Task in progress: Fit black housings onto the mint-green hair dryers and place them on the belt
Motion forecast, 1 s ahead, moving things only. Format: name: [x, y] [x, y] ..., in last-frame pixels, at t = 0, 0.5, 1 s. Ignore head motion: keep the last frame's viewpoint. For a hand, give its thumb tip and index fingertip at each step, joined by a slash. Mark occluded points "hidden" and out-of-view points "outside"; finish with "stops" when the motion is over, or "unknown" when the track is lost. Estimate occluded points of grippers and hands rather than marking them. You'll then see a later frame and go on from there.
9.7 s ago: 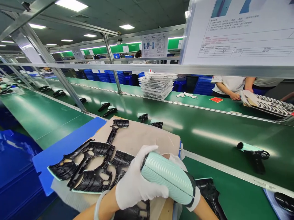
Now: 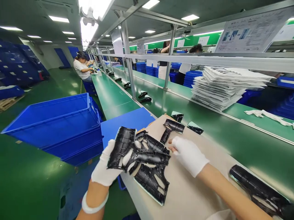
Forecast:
black and mint housing half: [131, 152] [122, 143] [115, 142]
black and mint housing half: [140, 137] [140, 137] [124, 152]
left hand: [119, 139]/[129, 134] [107, 134]/[120, 127] [99, 135]/[110, 130]
right hand: [173, 147]/[172, 150] [173, 168]/[165, 169] [149, 158]/[139, 151]

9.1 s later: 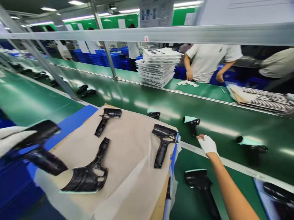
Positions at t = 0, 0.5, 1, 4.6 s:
black and mint housing half: hidden [79, 146] [32, 149] [108, 197]
black and mint housing half: [90, 175] [90, 175] [90, 175] [144, 170]

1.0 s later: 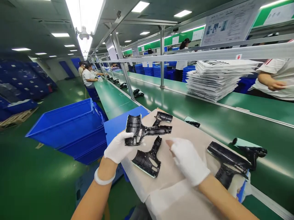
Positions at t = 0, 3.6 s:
black and mint housing half: [142, 130] [212, 194]
black and mint housing half: [148, 161] [205, 189]
left hand: [134, 135]/[137, 129] [222, 196]/[222, 179]
right hand: [173, 147]/[168, 145] [224, 206]/[216, 187]

